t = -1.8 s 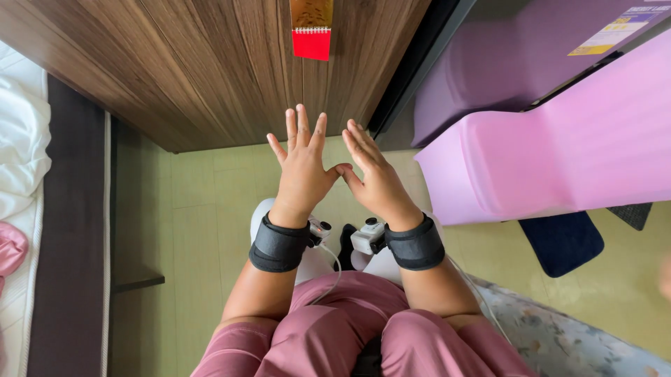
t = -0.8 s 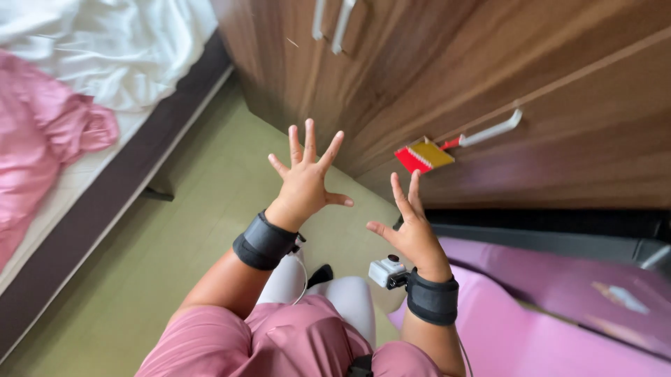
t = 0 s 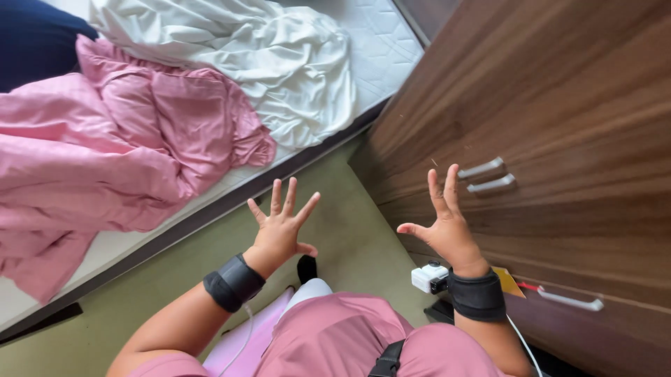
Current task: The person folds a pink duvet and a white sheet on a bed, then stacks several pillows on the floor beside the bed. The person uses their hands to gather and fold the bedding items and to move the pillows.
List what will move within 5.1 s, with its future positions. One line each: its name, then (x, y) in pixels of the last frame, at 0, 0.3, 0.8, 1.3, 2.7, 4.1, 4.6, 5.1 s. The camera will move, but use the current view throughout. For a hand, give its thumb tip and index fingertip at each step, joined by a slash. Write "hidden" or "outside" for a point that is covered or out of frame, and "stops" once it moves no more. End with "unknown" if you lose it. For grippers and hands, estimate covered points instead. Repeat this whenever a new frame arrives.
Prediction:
left hand: (314, 259)/(318, 195) (318, 195)/(291, 133) (300, 142)/(255, 91) (239, 120)/(200, 70) (231, 130)/(190, 79) (141, 167)/(126, 121) (144, 174)/(140, 143) (129, 205)/(133, 202)
right hand: (399, 237)/(432, 172) (373, 197)/(398, 133) (345, 140)/(354, 70) (268, 119)/(271, 52) (235, 123)/(220, 49) (162, 162)/(172, 111) (187, 177)/(210, 144) (190, 209)/(212, 194)

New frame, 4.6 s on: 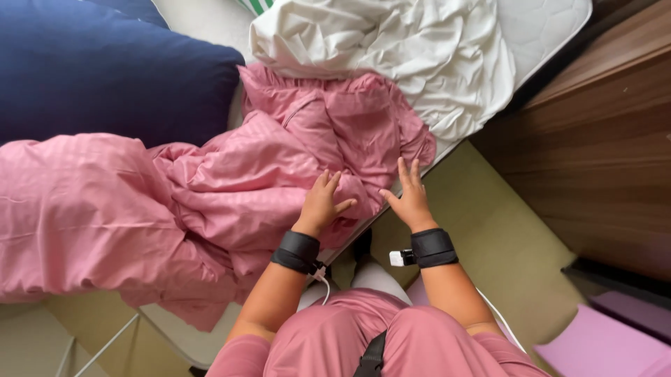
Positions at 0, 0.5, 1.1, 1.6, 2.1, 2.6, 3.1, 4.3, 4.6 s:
white mattress: (252, 126) (252, 126) (252, 126) (252, 126) (252, 126) (252, 126) (252, 126) (293, 190) (298, 189)
left hand: (353, 201)/(340, 170) (350, 235)/(342, 228) (360, 259)/(350, 239) (355, 242)/(348, 231) (352, 246)/(349, 247) (348, 245)/(346, 243) (343, 244)/(343, 243) (340, 268)/(339, 264) (321, 276)/(324, 270)
right hand: (379, 193)/(400, 157) (377, 222)/(392, 203) (381, 236)/(385, 220) (374, 221)/(377, 223) (374, 225)/(374, 225) (371, 217)/(370, 218) (368, 216)/(367, 217) (357, 249)/(359, 246) (345, 260)/(346, 257)

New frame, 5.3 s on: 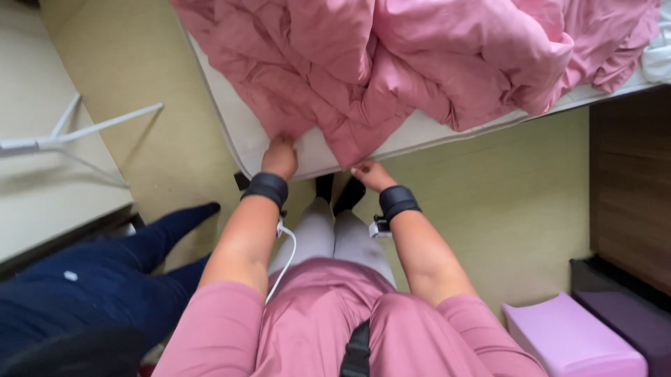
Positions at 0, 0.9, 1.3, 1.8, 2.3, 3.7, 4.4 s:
white mattress: (377, 68) (333, 92) (333, 95) (322, 92) (323, 99) (323, 73) (330, 59)
left hand: (295, 151)/(291, 140) (242, 123)/(224, 111) (256, 116)/(219, 129) (249, 115)/(219, 126) (236, 118)/(225, 129) (245, 123)/(219, 131) (307, 120)/(300, 116)
right hand: (351, 171)/(356, 170) (339, 169)/(358, 170) (346, 164)/(357, 165) (343, 162)/(356, 171) (349, 169)/(354, 165) (354, 173)/(358, 169) (398, 157)/(393, 156)

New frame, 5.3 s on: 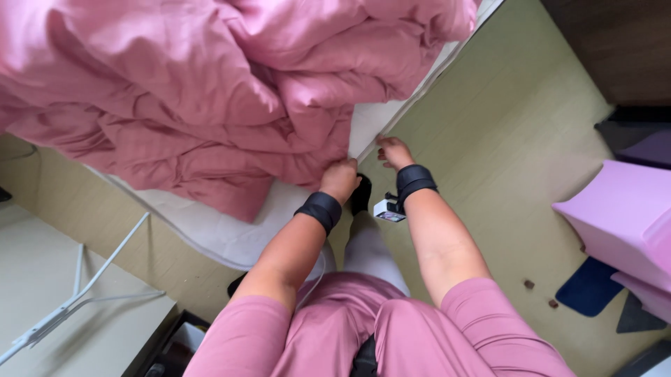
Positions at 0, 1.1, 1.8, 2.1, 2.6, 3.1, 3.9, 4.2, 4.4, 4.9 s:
pink duvet: (199, 84) (199, 84) (199, 84) (199, 84) (199, 84) (199, 84) (199, 84) (199, 84) (199, 84) (200, 30)
white mattress: (241, 105) (250, 126) (245, 118) (245, 119) (243, 108) stops
left hand: (361, 178)/(354, 171) (350, 175)/(349, 176) (353, 173)/(353, 173) (350, 173)/(350, 174) (336, 173)/(330, 172) (276, 176)/(272, 173) (335, 141)/(330, 139) (388, 119)/(380, 113) (404, 110)/(393, 103) (404, 32)/(395, 3)
right hand: (377, 136)/(376, 144) (373, 136)/(375, 149) (374, 137)/(381, 146) (372, 140)/(379, 143) (365, 148)/(369, 141) (320, 177)/(323, 167) (359, 145)/(361, 126) (399, 119)/(405, 100) (416, 114)/(419, 93) (423, 69)/(442, 27)

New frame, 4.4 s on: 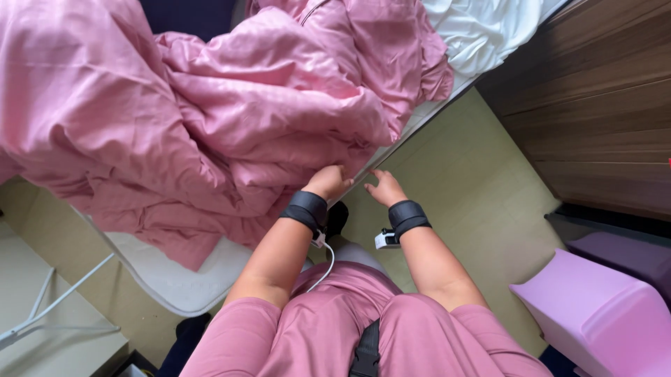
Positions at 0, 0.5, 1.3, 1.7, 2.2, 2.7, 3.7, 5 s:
pink duvet: (183, 126) (174, 117) (175, 113) (174, 129) (208, 192) stops
white mattress: (225, 105) (225, 105) (225, 105) (225, 105) (225, 105) (225, 105) (212, 204) (211, 210)
left hand: (352, 182)/(346, 174) (346, 125)/(339, 105) (340, 156)/(333, 113) (335, 150)/(327, 131) (307, 207)/(302, 204) (316, 232)/(310, 214) (285, 226)/(292, 225) (276, 218)/(284, 207)
right hand: (365, 186)/(370, 169) (366, 153)/(381, 124) (352, 168)/(354, 138) (355, 175)/(361, 168) (341, 206)/(347, 203) (335, 214)/(339, 213) (302, 225)/(294, 212) (303, 214)/(302, 209)

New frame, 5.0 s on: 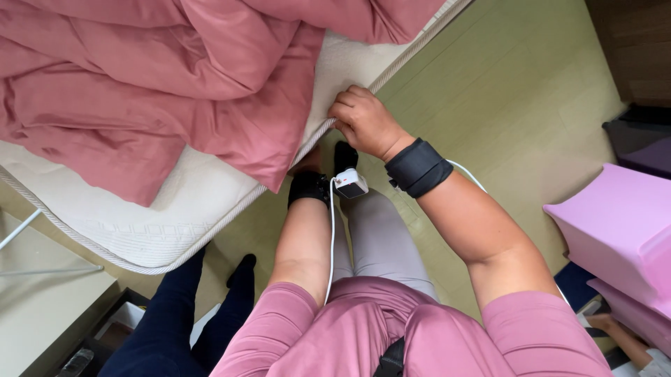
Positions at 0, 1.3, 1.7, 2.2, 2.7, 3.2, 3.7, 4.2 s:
white mattress: (183, 105) (169, 80) (198, 73) (216, 123) (204, 137) (203, 116) (203, 104) (226, 88)
left hand: (281, 140)/(291, 126) (269, 107)/(278, 90) (273, 87)/(284, 69) (278, 147)/(287, 133) (274, 155)/(282, 144) (291, 156)/(301, 147) (304, 187)/(310, 184) (384, 160)/(382, 160)
right hand: (333, 126)/(333, 117) (319, 136)/(321, 130) (341, 162)/(339, 155) (343, 164)/(344, 157) (328, 158)/(333, 153) (322, 188)/(318, 181) (343, 188)/(336, 176) (423, 196)/(421, 182)

